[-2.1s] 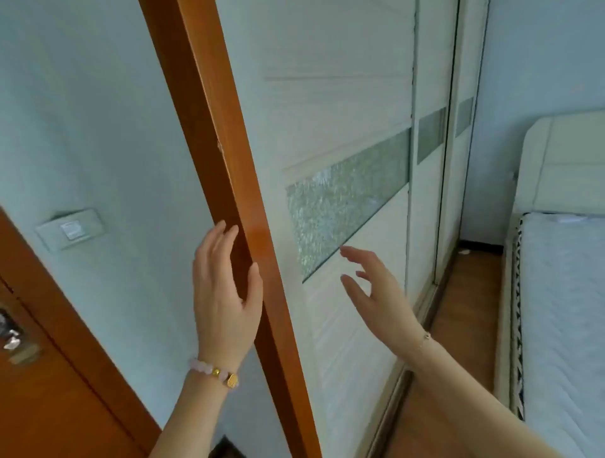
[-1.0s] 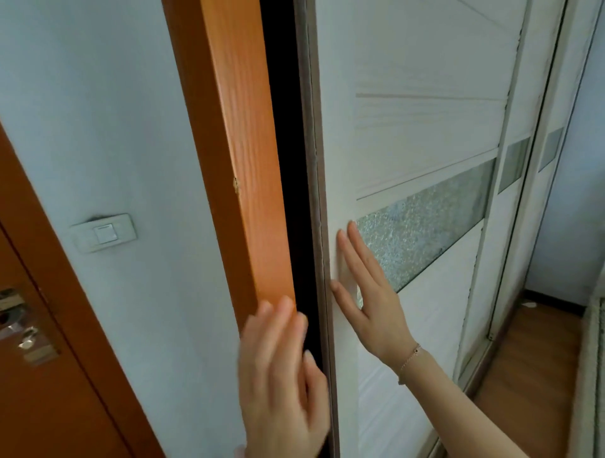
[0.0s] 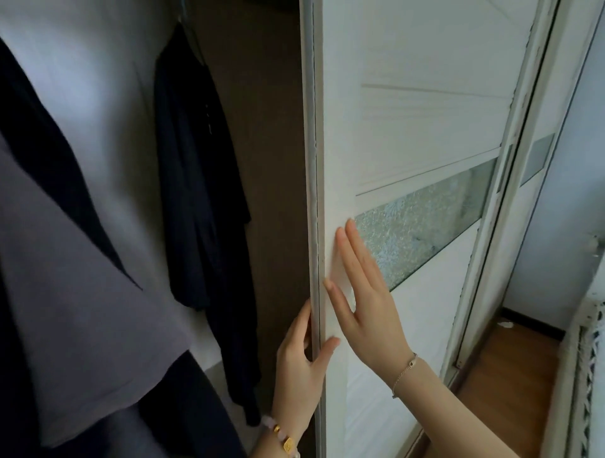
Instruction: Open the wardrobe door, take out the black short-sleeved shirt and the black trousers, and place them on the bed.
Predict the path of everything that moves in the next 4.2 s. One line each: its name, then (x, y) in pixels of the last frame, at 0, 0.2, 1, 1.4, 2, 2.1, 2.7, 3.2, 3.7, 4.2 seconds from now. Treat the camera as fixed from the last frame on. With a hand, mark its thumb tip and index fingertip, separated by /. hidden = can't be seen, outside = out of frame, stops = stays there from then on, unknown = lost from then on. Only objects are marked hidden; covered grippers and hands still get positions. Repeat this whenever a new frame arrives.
white sliding wardrobe door: (416, 227) (439, 212) (475, 181) (486, 174) stops
black Li-Ning T-shirt on blue hanger: (203, 208) (203, 208) (203, 208) (203, 208) (203, 208) (203, 208) (222, 176) (213, 165) (213, 166) (216, 181)
black trousers on purple hanger: (175, 411) (175, 411) (175, 411) (175, 411) (175, 411) (175, 411) (83, 182) (83, 172) (108, 146) (118, 213)
left hand: (347, 342)/(318, 297) (374, 315)/(345, 279) (445, 252)/(422, 240) (428, 244)/(415, 226) (124, 34)/outside (79, 14)/outside outside outside/(3, 36) outside (74, 120)/(94, 69)
right hand: (327, 276)/(339, 227) (353, 258)/(368, 213) (430, 217)/(443, 184) (423, 197)/(427, 164) (205, 36)/(202, 24) (178, 20)/(191, 15) (213, 74)/(196, 70) (223, 60)/(202, 41) (222, 51)/(202, 25) (222, 57)/(191, 19)

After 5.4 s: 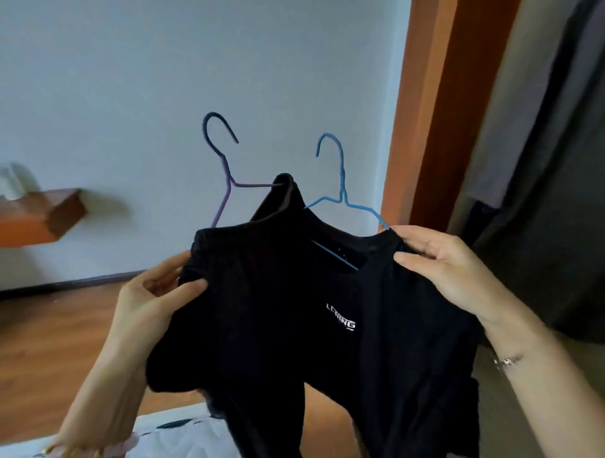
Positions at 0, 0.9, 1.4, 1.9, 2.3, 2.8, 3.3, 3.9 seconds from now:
black Li-Ning T-shirt on blue hanger: (392, 354) (250, 203) (181, 201) (94, 222) outside outside outside outside
black trousers on purple hanger: (241, 326) (171, 193) (146, 195) (91, 224) (22, 274) outside outside outside
left hand: (206, 281)/(204, 254) (148, 190)/(142, 171) (126, 210)/(112, 196) (77, 253)/(57, 234) (11, 302)/outside outside outside outside
right hand: (393, 257)/(374, 237) (233, 148)/(223, 139) (166, 160)/(160, 147) (72, 168)/(53, 179) outside outside outside outside

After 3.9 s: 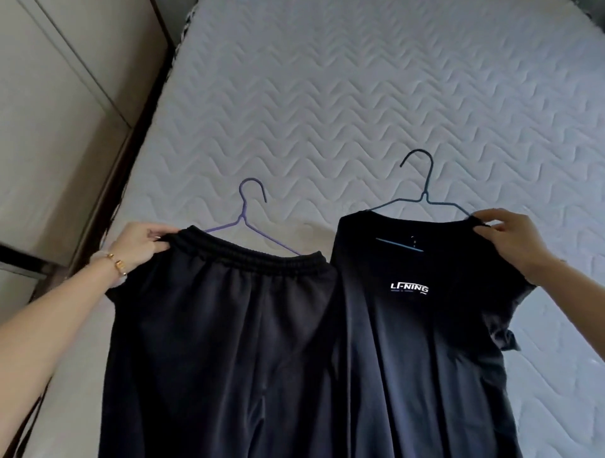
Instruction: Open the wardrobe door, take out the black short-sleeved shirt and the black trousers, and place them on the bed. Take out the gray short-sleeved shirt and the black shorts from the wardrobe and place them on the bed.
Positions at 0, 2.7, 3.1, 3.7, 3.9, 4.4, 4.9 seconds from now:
black trousers on purple hanger: (227, 354) outside stops

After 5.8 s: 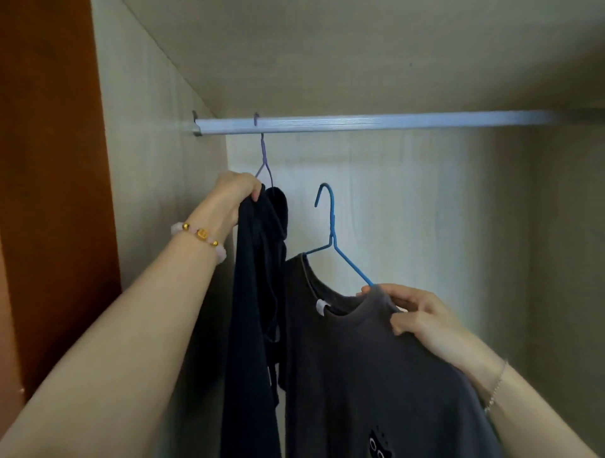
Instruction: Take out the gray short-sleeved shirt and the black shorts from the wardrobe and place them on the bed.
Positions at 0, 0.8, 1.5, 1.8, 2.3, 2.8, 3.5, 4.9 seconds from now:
gray cat-print T-shirt on blue hanger: (378, 387) (380, 403) outside outside hidden hidden hidden hidden
black printed shorts on purple hanger: (255, 326) (239, 361) outside outside outside hidden hidden hidden
left hand: (249, 204)/(259, 193) (253, 250)/(255, 255) outside outside unknown
right hand: (398, 331)/(356, 302) (396, 356)/(352, 330) outside outside unknown

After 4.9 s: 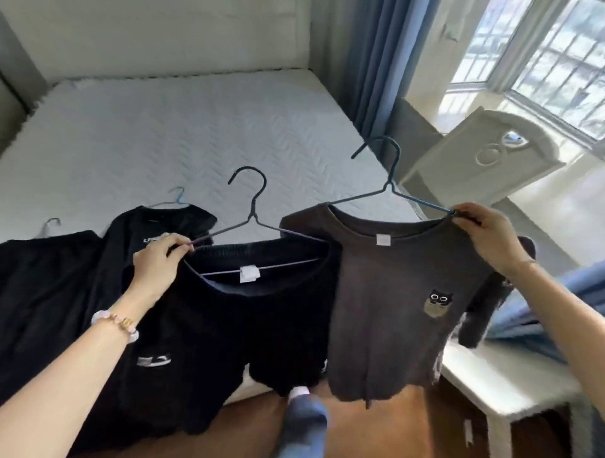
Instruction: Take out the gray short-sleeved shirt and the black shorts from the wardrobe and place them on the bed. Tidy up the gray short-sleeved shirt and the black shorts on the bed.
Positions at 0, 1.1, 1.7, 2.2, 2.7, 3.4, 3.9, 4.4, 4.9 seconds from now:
gray cat-print T-shirt on blue hanger: (397, 297) (363, 265) stops
black printed shorts on purple hanger: (232, 330) (252, 250) (239, 258) (239, 264) (241, 256) (235, 261) (249, 262) (253, 275) (251, 274)
left hand: (188, 243)/(196, 244) (214, 206)/(209, 201) (234, 329)/(236, 323) (274, 310)/(268, 317) (234, 270)/(239, 270) (194, 258)/(196, 261) (235, 293)/(235, 300) (258, 340)/(258, 337) (202, 332)/(196, 343)
right hand: (449, 219)/(442, 210) (333, 196)/(335, 191) (321, 277)/(317, 276) (319, 300)/(315, 296) (291, 288)/(285, 285) (255, 291)/(257, 290) (314, 263)/(316, 266) (347, 291)/(349, 297) (348, 288)/(349, 288)

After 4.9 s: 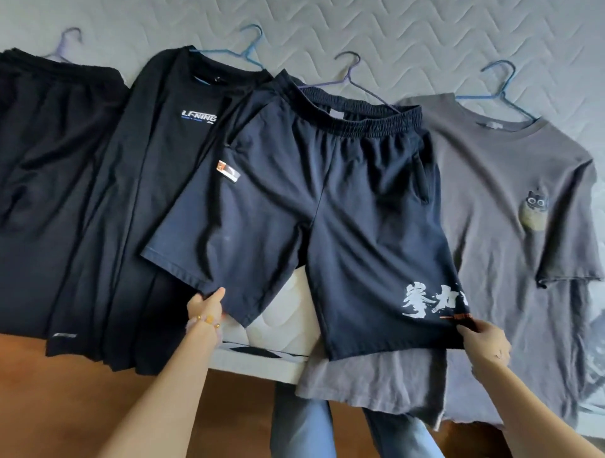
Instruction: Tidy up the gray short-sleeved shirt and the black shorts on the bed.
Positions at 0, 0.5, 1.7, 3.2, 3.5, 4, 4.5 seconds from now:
gray cat-print T-shirt on blue hanger: (506, 264) (488, 278) (546, 297) (502, 249) (505, 244) (500, 236) (531, 247)
black printed shorts on purple hanger: (317, 212) (565, 179) stops
left hand: (224, 289)/(215, 294) (318, 354)/(309, 342) (394, 412)/(365, 390) (458, 120)/(451, 120) (470, 112)/(464, 110) (472, 103)/(467, 102) (559, 193)/(563, 180)
right hand: (460, 327)/(459, 321) (553, 379)/(562, 371) outside outside outside outside outside

